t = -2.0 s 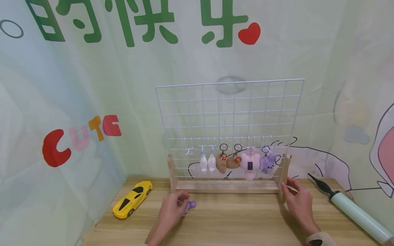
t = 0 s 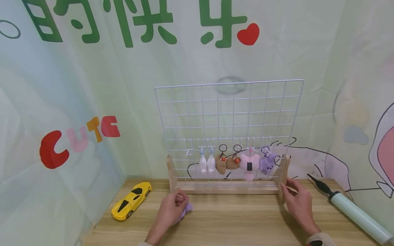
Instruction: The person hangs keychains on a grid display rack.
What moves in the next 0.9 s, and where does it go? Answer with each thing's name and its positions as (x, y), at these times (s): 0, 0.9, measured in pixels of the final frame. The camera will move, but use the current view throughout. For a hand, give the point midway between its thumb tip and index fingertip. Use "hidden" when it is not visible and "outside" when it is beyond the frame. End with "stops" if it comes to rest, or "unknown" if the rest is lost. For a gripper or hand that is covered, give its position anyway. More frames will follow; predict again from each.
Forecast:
purple plush keychain: (186, 210) (189, 178)
left hand: (181, 198) (180, 162)

